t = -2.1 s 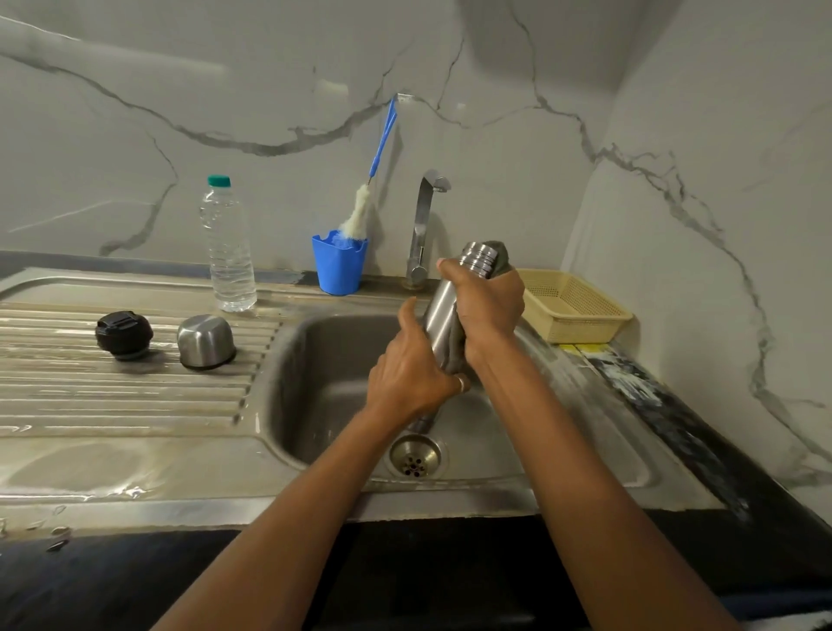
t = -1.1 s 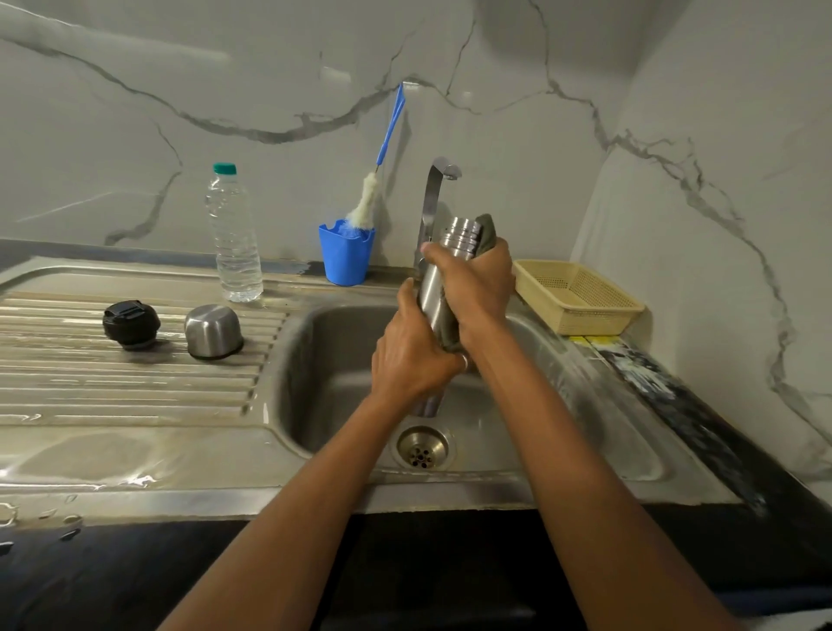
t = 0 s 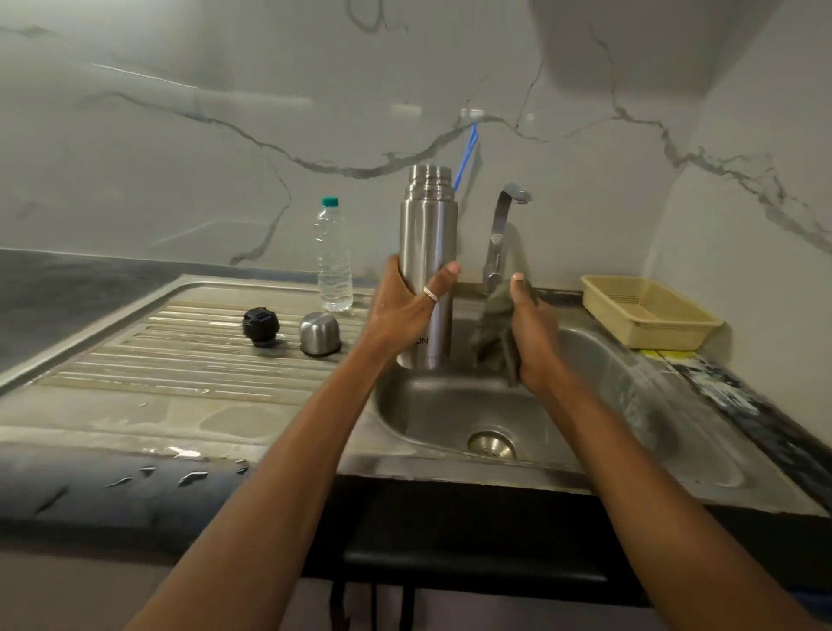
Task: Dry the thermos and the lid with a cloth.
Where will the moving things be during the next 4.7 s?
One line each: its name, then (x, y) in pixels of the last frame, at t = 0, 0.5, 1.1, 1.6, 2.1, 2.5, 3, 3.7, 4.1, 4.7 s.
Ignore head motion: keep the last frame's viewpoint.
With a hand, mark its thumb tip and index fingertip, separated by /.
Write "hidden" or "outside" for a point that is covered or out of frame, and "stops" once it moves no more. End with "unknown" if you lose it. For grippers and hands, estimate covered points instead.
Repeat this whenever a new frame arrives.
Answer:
stainless steel thermos: (428, 267) (228, 217) (193, 260) (191, 265) stops
black thermos stopper: (260, 325) (260, 325) (260, 325) (260, 325) (260, 325) (266, 318) (438, 296) (468, 310) (482, 325) (477, 323)
olive green cloth: (497, 330) (422, 332) (415, 340) (413, 341) (416, 344) (415, 347) (460, 330) (486, 357) (505, 363) (502, 371)
left hand: (453, 265)/(422, 263) (256, 223)/(213, 198) (219, 264)/(180, 243) (221, 269)/(177, 255) (269, 307)/(267, 281) (271, 322)/(263, 306) (438, 278)/(433, 286) (477, 298)/(469, 306) (488, 322)/(481, 309) (492, 323)/(489, 308)
right hand: (517, 278)/(494, 299) (436, 276)/(425, 298) (430, 283)/(409, 311) (426, 290)/(407, 313) (429, 296)/(409, 319) (435, 299)/(407, 324) (477, 279)/(450, 300) (491, 283)/(475, 307) (497, 307)/(474, 330) (495, 295)/(492, 319)

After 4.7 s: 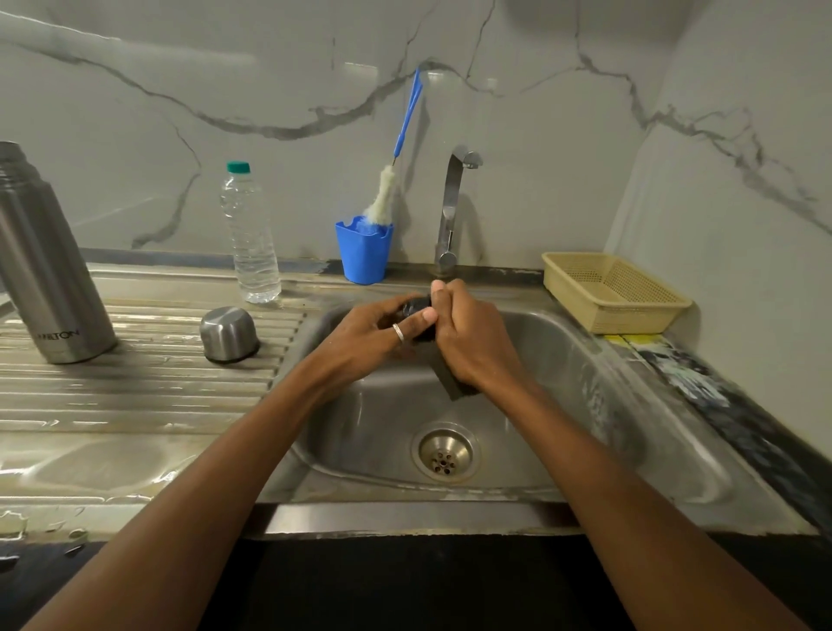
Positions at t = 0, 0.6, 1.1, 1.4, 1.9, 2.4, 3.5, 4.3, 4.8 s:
black thermos stopper: (419, 316) (413, 319) (381, 300) (381, 305) (372, 304) (378, 303) (404, 306) (412, 315) (429, 304)
left hand: (435, 316)/(435, 296) (423, 327)/(413, 304) (367, 280)/(389, 290) (365, 286)/(392, 296) (358, 289)/(380, 293) (360, 280)/(390, 291) (408, 297)/(403, 294) (414, 307)/(419, 308) (415, 303)/(415, 288)
right hand: (439, 281)/(438, 309) (432, 290)/(426, 326) (412, 305)/(402, 292) (407, 309)/(399, 284) (407, 311)/(395, 293) (402, 305)/(392, 283) (397, 325)/(415, 272) (419, 332)/(426, 294) (398, 332)/(421, 302)

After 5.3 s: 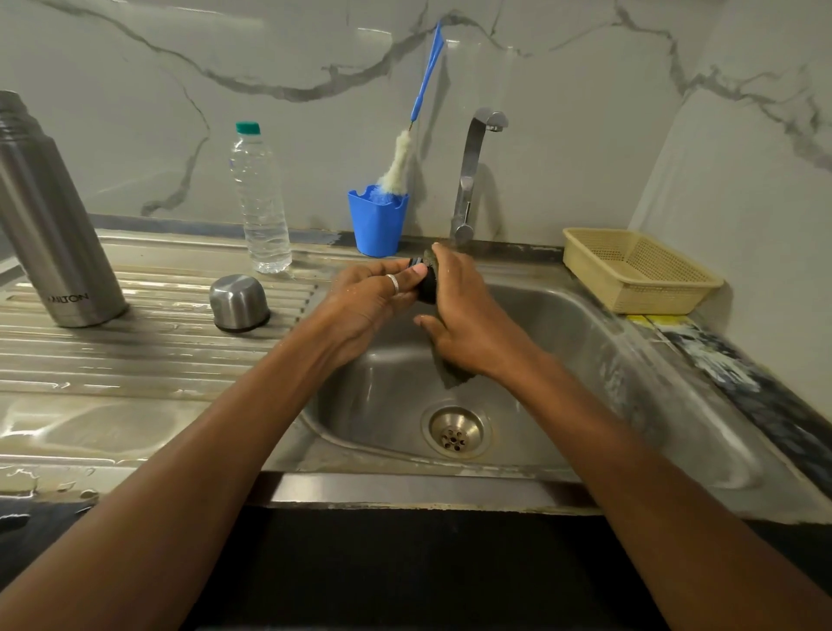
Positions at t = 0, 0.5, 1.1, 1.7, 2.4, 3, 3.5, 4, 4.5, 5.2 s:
black thermos stopper: (424, 277) (442, 281) (435, 290) (434, 298) (439, 292) (434, 293) (446, 301) (411, 280) (394, 279) (411, 279)
olive green cloth: (449, 364) (470, 358) (479, 365) (479, 369) (479, 367) (478, 372) (497, 371) (464, 361) (460, 387) (460, 380)
left hand: (421, 273)/(427, 272) (438, 272)/(440, 264) (432, 264)/(428, 298) (433, 270)/(433, 304) (435, 259)/(432, 306) (431, 261)/(429, 302) (442, 280)/(444, 300) (390, 271)/(409, 288) (378, 274)/(399, 283) (396, 278)/(416, 290)
right hand: (418, 320)/(432, 248) (429, 306)/(448, 271) (439, 319)/(446, 275) (438, 328)/(447, 289) (438, 318)/(448, 275) (446, 322)/(447, 277) (444, 332)/(457, 288) (416, 322)/(434, 286) (424, 336)/(416, 252) (424, 327)/(425, 254)

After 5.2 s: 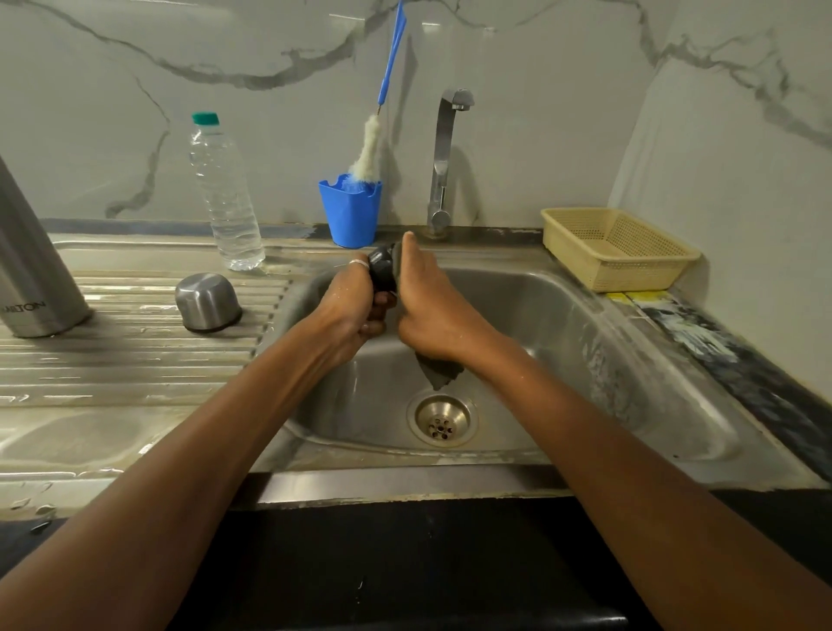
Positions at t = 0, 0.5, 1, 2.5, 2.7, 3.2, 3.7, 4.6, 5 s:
black thermos stopper: (383, 268) (398, 274) (422, 287) (389, 269) (396, 274) (390, 277) (420, 267) (413, 281) (401, 274)
olive green cloth: (438, 368) (449, 362) (458, 331) (415, 338) (422, 340) (437, 341) (451, 342) (447, 360) (461, 327)
left hand: (369, 268)/(389, 279) (382, 276)/(408, 287) (407, 295)/(416, 242) (381, 242)/(369, 254) (396, 251)/(382, 265) (398, 252)/(392, 292) (417, 266)/(412, 261) (427, 278)/(417, 265) (401, 271)/(403, 266)
right hand: (399, 316)/(397, 241) (422, 317)/(413, 284) (443, 306)/(428, 293) (399, 293)/(388, 298) (408, 298)/(396, 303) (408, 311)/(402, 269) (400, 315)/(394, 303) (404, 311)/(415, 310) (443, 290)/(452, 267)

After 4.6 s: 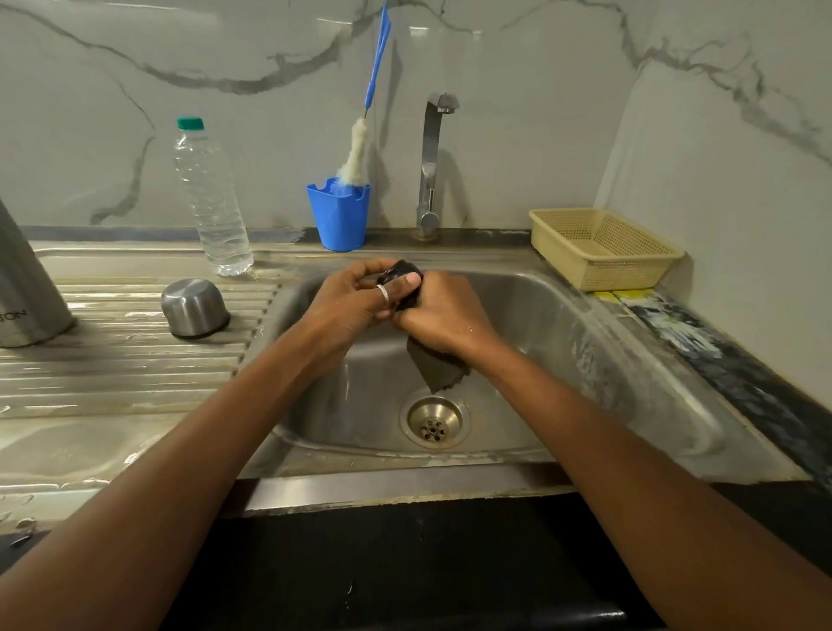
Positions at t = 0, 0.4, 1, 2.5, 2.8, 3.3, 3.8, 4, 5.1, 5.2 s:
black thermos stopper: (402, 284) (390, 277) (391, 280) (394, 268) (391, 272) (395, 276) (386, 280) (385, 281) (239, 259) (185, 253)
olive green cloth: (437, 362) (450, 329) (410, 348) (418, 343) (421, 351) (422, 352) (427, 358) (428, 359) (372, 334) (353, 339)
left hand: (415, 281)/(405, 268) (390, 274)/(392, 269) (380, 266)/(396, 274) (381, 249)/(392, 263) (406, 271)/(412, 282) (389, 257)/(402, 280) (399, 260)/(409, 283) (393, 260)/(405, 282) (265, 269)/(246, 244) (216, 265)/(193, 239)
right hand: (393, 314)/(404, 312) (432, 292)/(441, 269) (386, 313)/(398, 272) (395, 302)/(399, 258) (398, 303)/(399, 266) (401, 308)/(400, 266) (392, 314)/(390, 263) (392, 314)/(392, 261) (354, 302)/(350, 256) (334, 303)/(332, 266)

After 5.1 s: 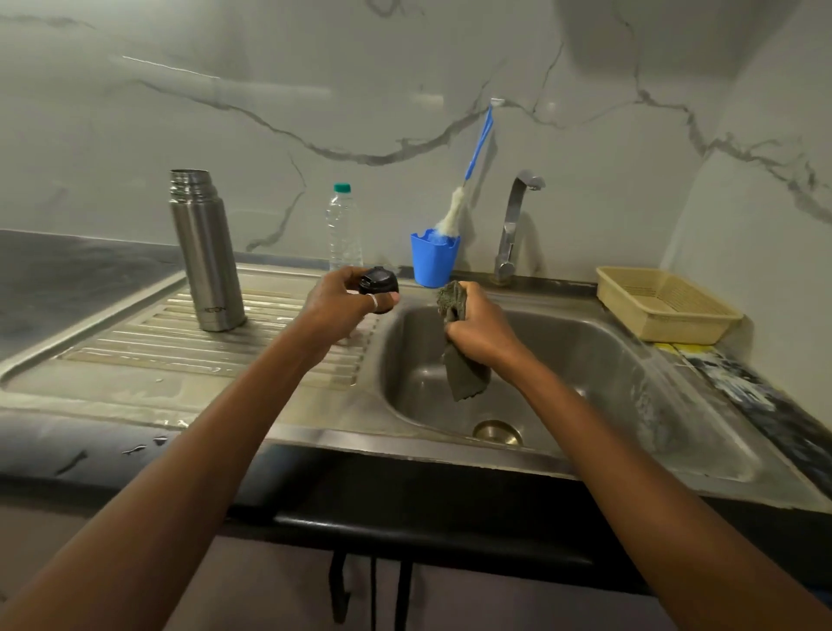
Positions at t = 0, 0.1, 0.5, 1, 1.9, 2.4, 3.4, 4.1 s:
black thermos stopper: (378, 285) (344, 278) (270, 295) (276, 307) stops
steel cup lid: (330, 318) (330, 318) (330, 318) (330, 318) (355, 299) (462, 280) (466, 316) (482, 341)
olive green cloth: (462, 351) (447, 353) (409, 358) (413, 361) (429, 337) (524, 321) (479, 320) (505, 366)
left hand: (396, 294)/(382, 275) (364, 288)/(348, 269) (288, 305)/(272, 294) (290, 314)/(267, 301) (365, 308)/(331, 284) (477, 292)/(457, 267) (470, 319)/(483, 317) (498, 316)/(490, 340)
right hand: (452, 324)/(451, 291) (438, 323)/(437, 297) (406, 326)/(409, 306) (406, 332)/(405, 307) (437, 313)/(443, 302) (542, 301)/(524, 295) (477, 350)/(481, 282) (477, 366)/(480, 338)

